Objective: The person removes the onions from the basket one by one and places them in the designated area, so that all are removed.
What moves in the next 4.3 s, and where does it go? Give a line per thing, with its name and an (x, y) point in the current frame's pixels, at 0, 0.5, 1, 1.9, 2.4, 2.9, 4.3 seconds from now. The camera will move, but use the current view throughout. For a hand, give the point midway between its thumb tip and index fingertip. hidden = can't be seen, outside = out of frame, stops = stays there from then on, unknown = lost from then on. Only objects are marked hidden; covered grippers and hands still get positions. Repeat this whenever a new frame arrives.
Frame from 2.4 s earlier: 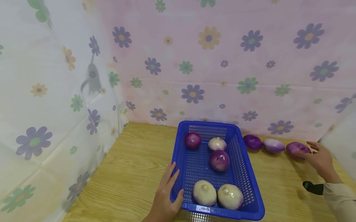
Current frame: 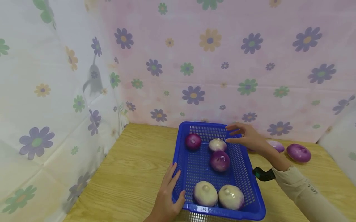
right hand: (230, 135) (215, 136) (207, 138) (197, 140) (195, 144) (193, 147) unknown

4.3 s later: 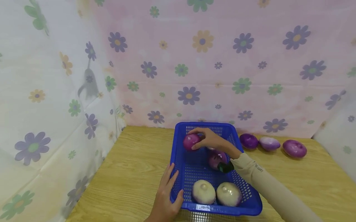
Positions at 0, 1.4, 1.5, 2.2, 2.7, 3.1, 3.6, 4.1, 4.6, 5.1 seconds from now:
dark purple onion: hidden (228, 132) (232, 132) (252, 135) (266, 135) (282, 135) (298, 138) (311, 142) (321, 145) (321, 151)

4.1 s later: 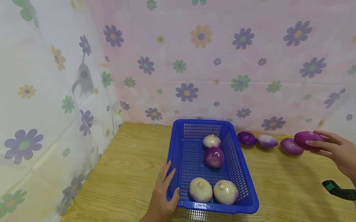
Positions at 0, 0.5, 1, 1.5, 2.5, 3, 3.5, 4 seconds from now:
dark purple onion: (309, 141) (319, 144) (319, 149) (317, 150) (311, 147) stops
right hand: (317, 136) (327, 136) (328, 144) (325, 146) (322, 138) (296, 130) (277, 132) (255, 138)

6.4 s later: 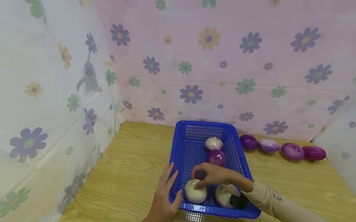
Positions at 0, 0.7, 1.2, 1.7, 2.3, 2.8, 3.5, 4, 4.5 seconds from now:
large cream-white onion: (196, 191) (190, 191) (188, 189) (196, 175) (216, 160) (231, 153) (247, 150) (255, 151) (258, 152)
right hand: (198, 187) (192, 193) (190, 191) (198, 175) (219, 159) (235, 153) (253, 149) (261, 148) (265, 150)

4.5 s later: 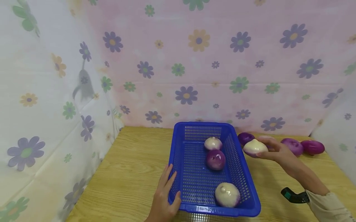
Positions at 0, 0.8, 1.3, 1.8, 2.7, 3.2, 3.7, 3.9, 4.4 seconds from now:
large cream-white onion: (255, 149) (252, 155) (253, 157) (253, 158) stops
right hand: (261, 147) (256, 153) (255, 154) (258, 156) (253, 141) (240, 136) (229, 135) (224, 136) (215, 139)

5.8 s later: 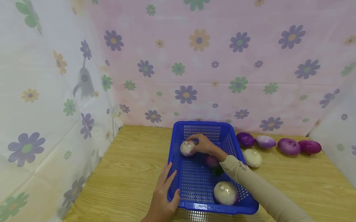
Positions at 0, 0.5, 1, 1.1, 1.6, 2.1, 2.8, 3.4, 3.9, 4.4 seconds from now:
small white onion with purple tinge: (188, 148) (188, 149) (189, 143) (190, 142) (204, 134) (219, 133) (241, 135) (256, 142) (267, 147) (272, 153)
right hand: (192, 147) (188, 148) (190, 143) (191, 141) (205, 133) (222, 131) (244, 134) (261, 139) (271, 146) (276, 151)

